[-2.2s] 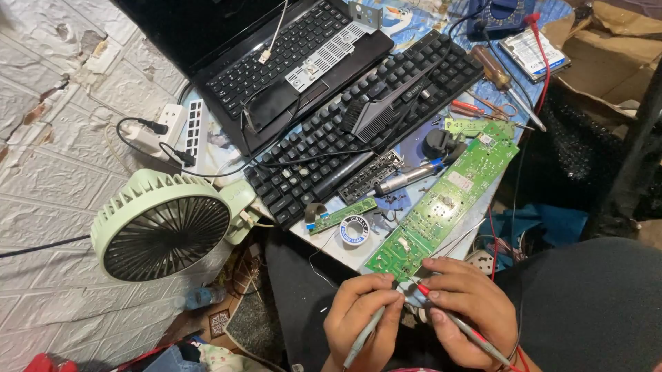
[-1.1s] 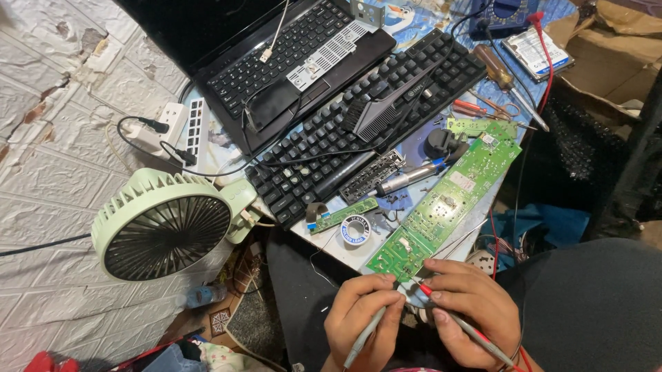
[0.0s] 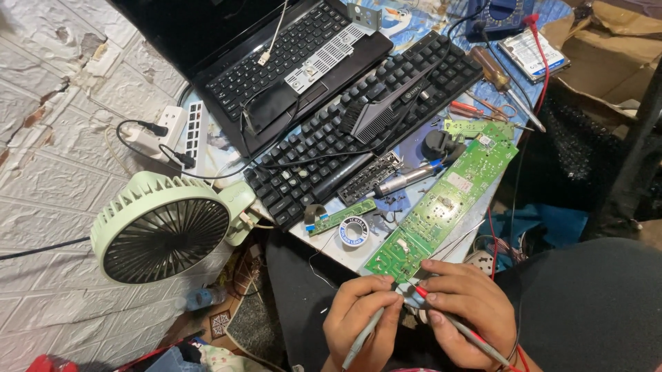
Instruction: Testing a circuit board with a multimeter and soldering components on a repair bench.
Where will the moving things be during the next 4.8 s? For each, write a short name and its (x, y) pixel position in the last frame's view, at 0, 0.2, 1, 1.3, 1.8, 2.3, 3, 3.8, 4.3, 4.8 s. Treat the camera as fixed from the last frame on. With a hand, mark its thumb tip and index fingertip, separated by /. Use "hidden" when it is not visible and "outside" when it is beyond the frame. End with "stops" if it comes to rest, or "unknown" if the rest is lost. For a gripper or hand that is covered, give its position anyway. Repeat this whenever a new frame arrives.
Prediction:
red-tipped multimeter probe: (464, 330) (465, 330) (465, 328) (468, 325) (466, 320) (468, 320) (465, 317) stops
right hand: (434, 311)/(425, 299) (436, 312)/(425, 300) (435, 311)/(426, 301) (434, 305)/(428, 295) (432, 300)/(424, 289) (431, 298)/(419, 289) stops

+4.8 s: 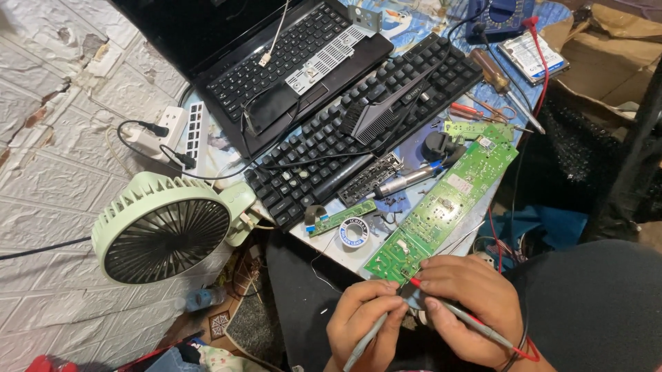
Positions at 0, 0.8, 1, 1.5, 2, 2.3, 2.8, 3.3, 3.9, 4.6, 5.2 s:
red-tipped multimeter probe: (464, 317) (471, 321) (471, 321) (470, 321) (468, 322) (469, 323) (469, 323) (469, 323) (468, 323) (467, 323) (453, 331)
left hand: (402, 304)/(401, 298) (394, 299)/(395, 291) (395, 300)/(393, 293) (394, 300)/(392, 295) (394, 298)/(392, 292) (394, 298)/(392, 292) (396, 298)/(391, 286) (400, 307)/(392, 290) (399, 304)/(392, 290) (397, 302)/(391, 289) (393, 302)/(387, 286)
right hand: (429, 297)/(415, 287) (438, 303)/(425, 300) (437, 302)/(425, 298) (436, 303)/(424, 299) (431, 305)/(421, 302) (433, 303)/(421, 302) (433, 303)/(421, 302) (433, 303)/(421, 302) (432, 304)/(420, 303) (433, 303)/(419, 299) (419, 313)/(414, 303)

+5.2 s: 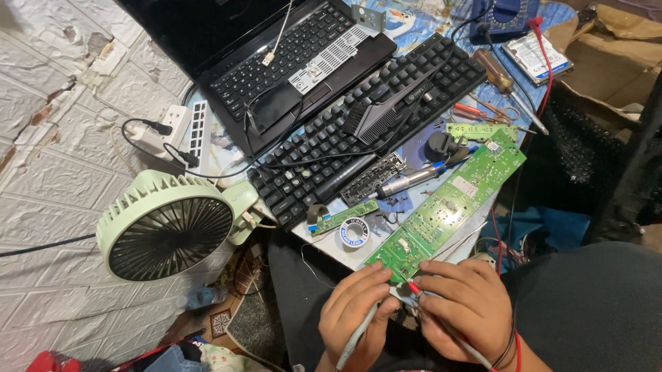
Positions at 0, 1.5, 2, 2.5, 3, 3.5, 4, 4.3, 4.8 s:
red-tipped multimeter probe: (455, 331) (462, 333) (462, 333) (462, 334) (464, 334) (463, 334) (468, 324) (466, 323) (466, 318)
right hand: (421, 313)/(416, 303) (431, 312)/(425, 308) (432, 310)/(424, 308) (431, 311)/(424, 309) (433, 310)/(425, 309) (433, 309)/(425, 310) (438, 302)/(430, 298) (433, 303)/(426, 297) (432, 297)/(421, 299)

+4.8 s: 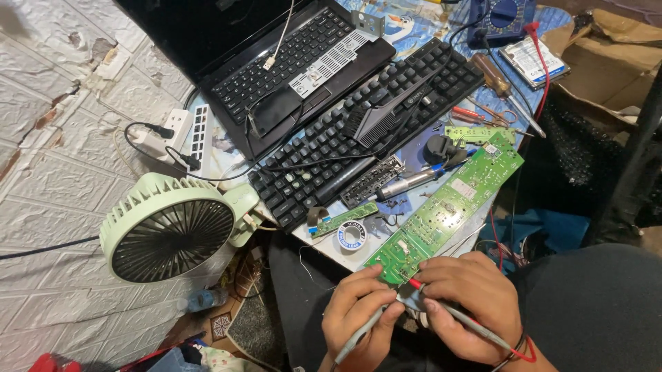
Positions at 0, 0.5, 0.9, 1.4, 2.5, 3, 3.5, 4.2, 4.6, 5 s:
red-tipped multimeter probe: (463, 319) (462, 319) (463, 319) (462, 319) (463, 319) (469, 316) (468, 327) (466, 326) (466, 326) (498, 315)
grey multimeter probe with black lead: (361, 331) (361, 331) (361, 331) (360, 331) (361, 331) (361, 331) (358, 328) (359, 326) (359, 327) (376, 343)
left hand: (396, 303)/(395, 292) (397, 305)/(394, 292) (398, 304)/(395, 291) (397, 304)/(394, 291) (398, 304)/(395, 291) (398, 303)/(394, 291) (391, 299)/(389, 288) (394, 298)/(390, 287) (393, 299)/(389, 287) (404, 324)/(404, 309)
right hand: (429, 298)/(419, 301) (427, 298)/(417, 300) (428, 298)/(418, 301) (427, 299)/(417, 300) (428, 297)/(418, 300) (432, 296)/(419, 296) (436, 307)/(425, 311) (433, 307)/(423, 309) (435, 307)/(425, 308) (458, 308)/(446, 307)

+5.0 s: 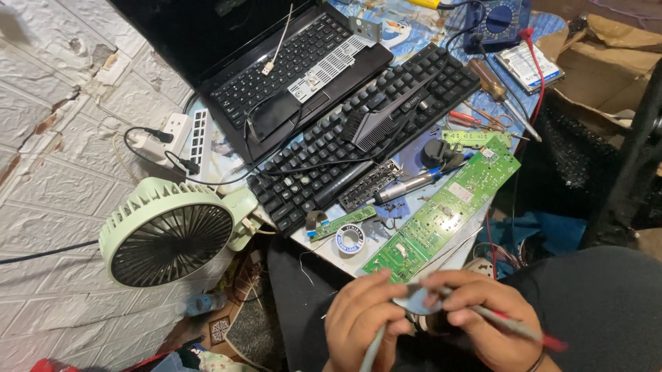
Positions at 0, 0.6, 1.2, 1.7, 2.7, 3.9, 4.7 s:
long green circuit board: (444, 215) (444, 215) (443, 214) (445, 206) (427, 195) (489, 187) (500, 185)
red-tipped multimeter probe: (494, 317) (572, 259) (528, 211) hidden hidden hidden hidden
grey multimeter probe with black lead: (373, 346) (540, 292) (535, 223) hidden hidden hidden hidden
left hand: (401, 327)/(401, 312) (513, 358)/(491, 302) (398, 290)/(392, 264) (395, 280)/(393, 269) (390, 265)/(372, 237) (494, 274)/(469, 206) (511, 282)/(476, 210)
right hand: (455, 310)/(443, 309) (549, 266)/(530, 288) (511, 236)/(530, 233) (501, 228)/(523, 210) (423, 263)/(424, 235) (535, 229)/(514, 202) (557, 231)/(520, 199)

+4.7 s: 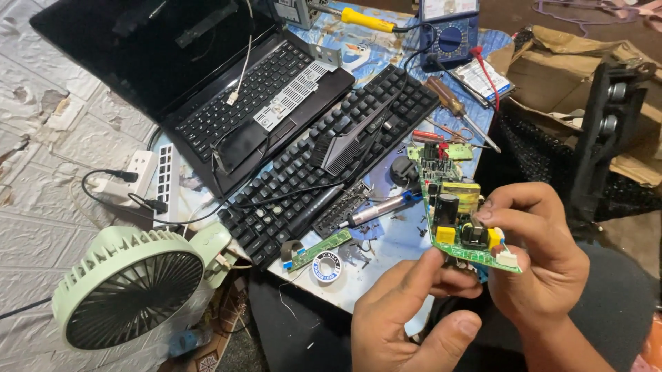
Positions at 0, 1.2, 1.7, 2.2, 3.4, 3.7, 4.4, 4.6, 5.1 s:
long green circuit board: (457, 210) (465, 210) (466, 209) (466, 208) (471, 208) stops
left hand: (472, 314)/(432, 245) (483, 319)/(444, 246) (486, 319)/(447, 246) (488, 320)/(446, 247) (496, 322)/(454, 247) (499, 325)/(456, 247) (500, 324)/(460, 248) stops
right hand: (513, 253)/(480, 220) (521, 255)/(488, 220) (524, 252)/(489, 219) (525, 251)/(489, 220) (528, 250)/(492, 220) (532, 250)/(492, 220) stops

